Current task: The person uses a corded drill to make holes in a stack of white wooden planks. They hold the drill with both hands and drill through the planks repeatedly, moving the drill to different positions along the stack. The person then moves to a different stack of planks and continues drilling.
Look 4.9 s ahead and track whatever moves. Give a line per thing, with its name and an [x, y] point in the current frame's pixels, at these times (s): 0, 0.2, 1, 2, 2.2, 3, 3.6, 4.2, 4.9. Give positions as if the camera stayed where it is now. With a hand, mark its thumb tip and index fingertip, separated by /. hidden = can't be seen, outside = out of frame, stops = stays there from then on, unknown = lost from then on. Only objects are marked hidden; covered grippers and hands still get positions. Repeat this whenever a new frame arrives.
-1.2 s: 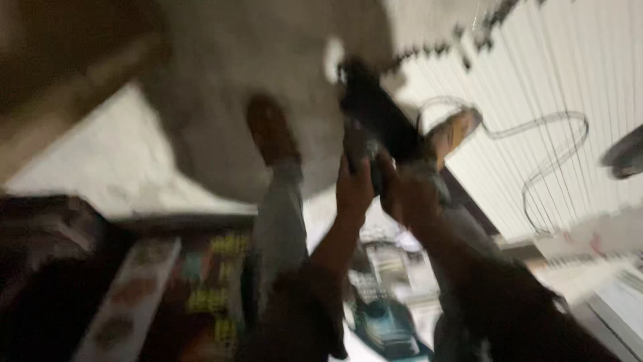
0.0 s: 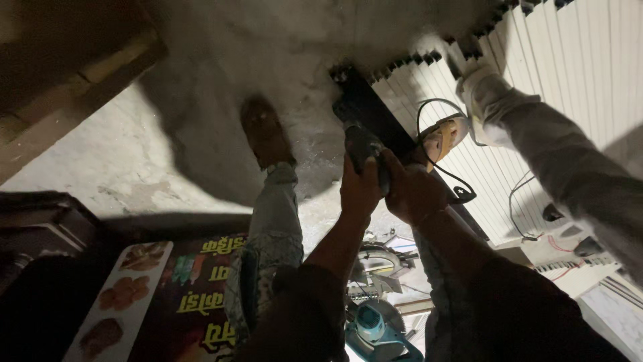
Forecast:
dark corded power drill: [366, 153] [367, 152] [370, 151] [366, 150] [370, 139] [353, 127] [350, 119] [360, 121] [359, 121]
left hand: [372, 159]/[350, 148] [369, 155]/[350, 143] [375, 158]/[352, 149] [367, 154]/[355, 144] [376, 148]/[350, 133] [358, 135]/[335, 124] [346, 127]/[343, 121] [362, 133]/[346, 124] [358, 130]/[344, 125]
right hand: [390, 184]/[386, 147] [393, 183]/[383, 145] [396, 182]/[392, 146] [395, 170]/[400, 167] [397, 170]/[392, 135] [377, 164]/[372, 119] [376, 149]/[365, 110] [387, 151]/[378, 113] [380, 154]/[376, 113]

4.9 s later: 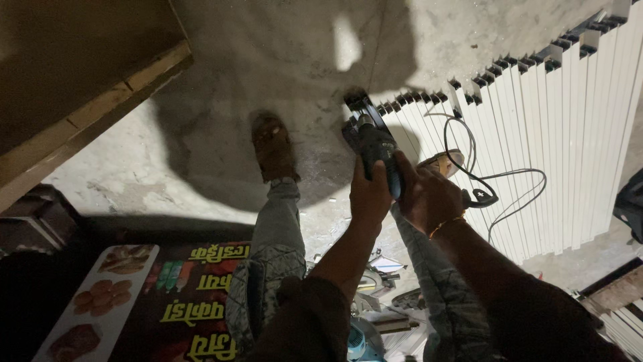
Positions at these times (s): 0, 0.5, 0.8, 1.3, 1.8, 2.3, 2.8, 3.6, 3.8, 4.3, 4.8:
dark corded power drill: [379, 153] [377, 147] [375, 143] [388, 148] [387, 146] [388, 142] [399, 160] [409, 164] stops
left hand: [379, 161]/[361, 154] [379, 153]/[370, 144] [373, 152]/[368, 142] [393, 153]/[375, 145] [389, 153]/[369, 143] [384, 146]/[383, 140] [399, 170]/[378, 160] [416, 172]/[390, 161] [414, 177]/[391, 168] [414, 178]/[391, 169] [412, 168]/[393, 159]
right hand: [396, 185]/[398, 148] [396, 181]/[397, 140] [390, 189]/[391, 135] [416, 178]/[411, 143] [407, 175]/[407, 140] [401, 195]/[403, 132] [428, 185]/[418, 152] [430, 200]/[433, 162] [431, 200]/[434, 161] [430, 202]/[433, 162] [428, 194]/[428, 156]

